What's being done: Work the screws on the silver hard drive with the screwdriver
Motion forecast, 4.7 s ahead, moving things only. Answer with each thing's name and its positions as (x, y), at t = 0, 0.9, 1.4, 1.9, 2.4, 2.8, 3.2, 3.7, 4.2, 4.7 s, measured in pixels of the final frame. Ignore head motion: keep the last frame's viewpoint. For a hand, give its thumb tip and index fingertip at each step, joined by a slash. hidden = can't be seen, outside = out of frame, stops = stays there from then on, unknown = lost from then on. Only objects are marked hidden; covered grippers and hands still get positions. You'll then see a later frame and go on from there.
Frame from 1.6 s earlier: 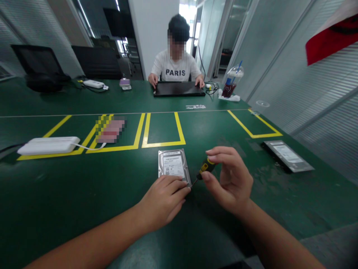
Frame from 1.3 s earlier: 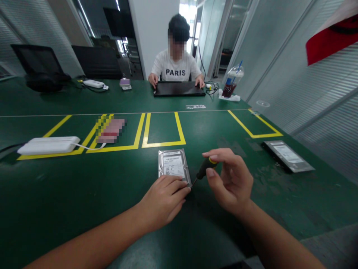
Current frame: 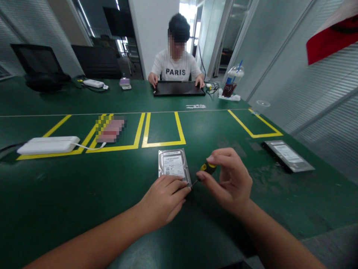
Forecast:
right hand: (202, 175)/(207, 161) (203, 172)/(205, 158) (205, 174)/(208, 158) (207, 174)/(209, 158) (205, 173)/(208, 158) (210, 172)/(210, 156) (207, 171)/(207, 158) stops

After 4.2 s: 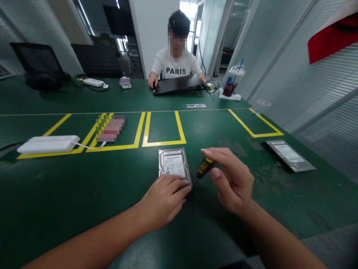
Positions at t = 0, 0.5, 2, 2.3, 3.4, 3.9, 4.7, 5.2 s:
black and yellow screwdriver: (203, 167) (202, 168) (206, 170) (209, 172) (197, 170) (203, 166) (199, 159) (189, 158)
left hand: (183, 198)/(192, 189) (183, 198)/(192, 189) (183, 198)/(192, 189) (183, 199)/(192, 189) (183, 199)/(192, 189) (183, 199)/(192, 189) (185, 200)/(190, 193) (195, 243)/(182, 243)
right hand: (209, 172)/(204, 154) (210, 172)/(206, 156) (204, 173)/(209, 154) (207, 172)/(205, 152) (191, 178)/(189, 174) (199, 172)/(194, 167) (202, 162)/(195, 159) (184, 166)/(181, 154)

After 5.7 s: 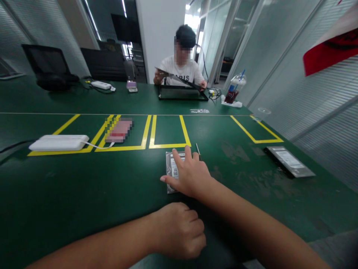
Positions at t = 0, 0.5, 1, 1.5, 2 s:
left hand: (203, 240)/(192, 241) (199, 244)/(190, 241) (202, 261)/(190, 258) (202, 255)/(190, 255) (202, 253)/(190, 251)
right hand: (161, 179)/(174, 149) (167, 186)/(167, 155) (164, 197)/(173, 163) (165, 190)/(176, 163) (172, 175)/(180, 150)

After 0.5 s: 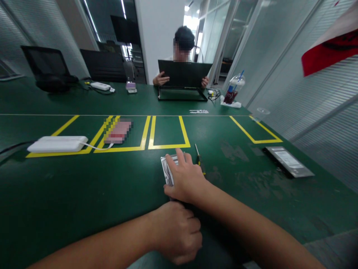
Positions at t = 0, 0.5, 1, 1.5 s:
silver hard drive: (177, 174) (176, 177) (176, 177) (181, 165)
left hand: (198, 246)/(189, 242) (201, 262)/(189, 260) (202, 257)/(189, 256) (201, 254)/(189, 253)
right hand: (166, 187)/(166, 155) (163, 198)/(172, 164) (164, 191)/(175, 163) (171, 176)/(179, 151)

